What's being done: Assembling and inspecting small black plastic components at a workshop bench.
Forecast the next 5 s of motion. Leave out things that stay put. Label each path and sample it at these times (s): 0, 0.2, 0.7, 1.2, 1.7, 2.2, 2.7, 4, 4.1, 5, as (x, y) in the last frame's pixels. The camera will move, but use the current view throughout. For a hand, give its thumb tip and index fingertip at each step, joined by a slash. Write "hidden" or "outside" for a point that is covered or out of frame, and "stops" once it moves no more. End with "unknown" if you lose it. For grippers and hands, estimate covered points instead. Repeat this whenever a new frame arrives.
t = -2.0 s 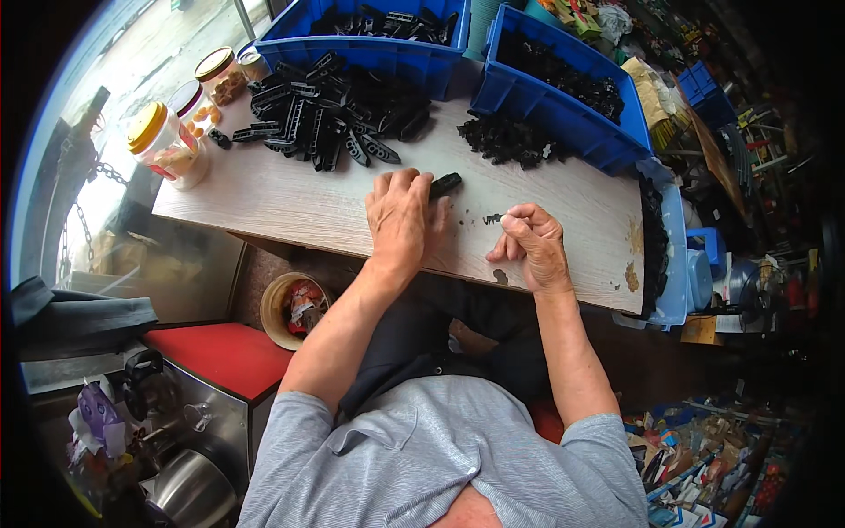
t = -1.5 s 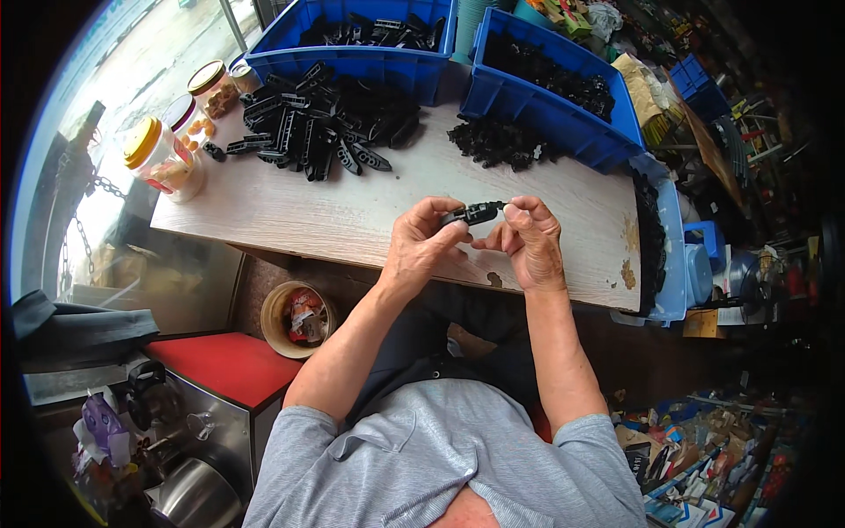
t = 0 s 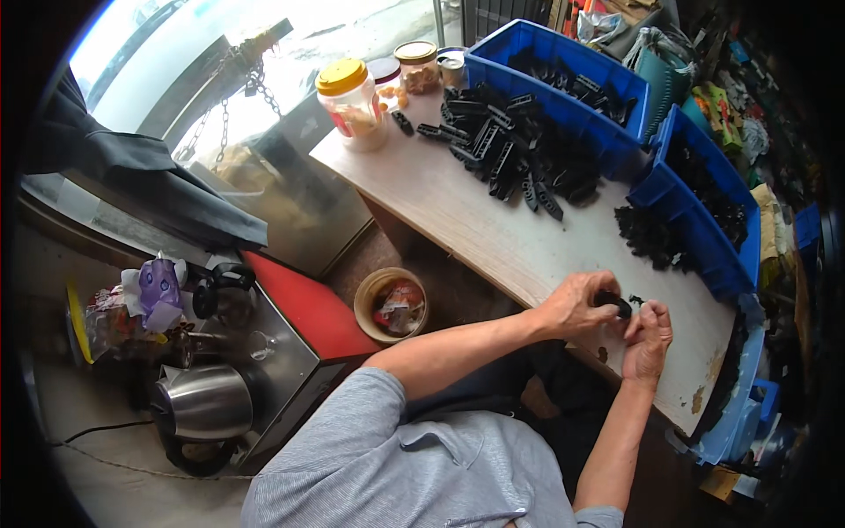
oblong black plastic housing: (611, 302) (618, 304) (614, 290) (621, 299) (625, 298) (619, 282) (619, 287) (624, 300) (628, 298) (649, 281)
oblong black plastic housing: (403, 123) (403, 123) (403, 123) (403, 123) (403, 123) (403, 123) (403, 123) (403, 123) (403, 123) (475, 157)
left hand: (613, 307)/(613, 294) (621, 314)/(622, 301) (623, 294)/(619, 294) (619, 284)/(615, 292) (625, 289)/(623, 292) (626, 286)/(626, 281) (628, 290)/(626, 289) (575, 237)/(575, 229) (465, 145)/(467, 128) (506, 169)/(505, 156)
right hand: (644, 307)/(646, 303) (640, 307)/(643, 304) (634, 300)/(637, 296) (632, 295)/(634, 292) (639, 291)/(632, 312) (640, 277)/(631, 292) (638, 289)/(637, 289) (641, 298)/(638, 321) (646, 298)/(642, 320) (664, 283)/(659, 303)

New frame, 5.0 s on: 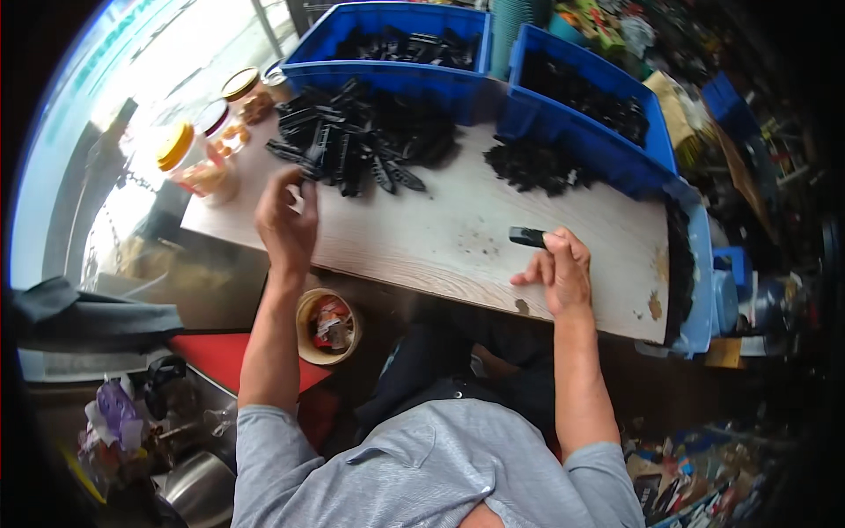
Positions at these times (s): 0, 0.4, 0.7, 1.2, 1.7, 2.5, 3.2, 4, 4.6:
oblong black plastic housing: (529, 238) (638, 225) hidden hidden hidden hidden hidden hidden hidden
oblong black plastic housing: (308, 173) (471, 222) (482, 213) (476, 208) (476, 208) (473, 232) (500, 261) (496, 268) (487, 258)
small black plastic clip: hidden hidden hidden (567, 169) (554, 198) (518, 254) hidden hidden hidden
left hand: (313, 187)/(306, 175) (457, 236)/(464, 218) (468, 227)/(474, 208) (445, 221)/(441, 209) (508, 232)/(504, 221) (483, 246)/(473, 223) (514, 269)/(511, 253) (486, 251)/(491, 258) (484, 255)/(491, 255)
right hand: (550, 234)/(552, 257) (647, 231)/(633, 244) (613, 204)/(610, 211) (565, 169)/(568, 174) (559, 200)/(561, 206) (530, 251)/(529, 252) (529, 253)/(531, 249) (514, 252)/(513, 263) (517, 245)/(529, 265)

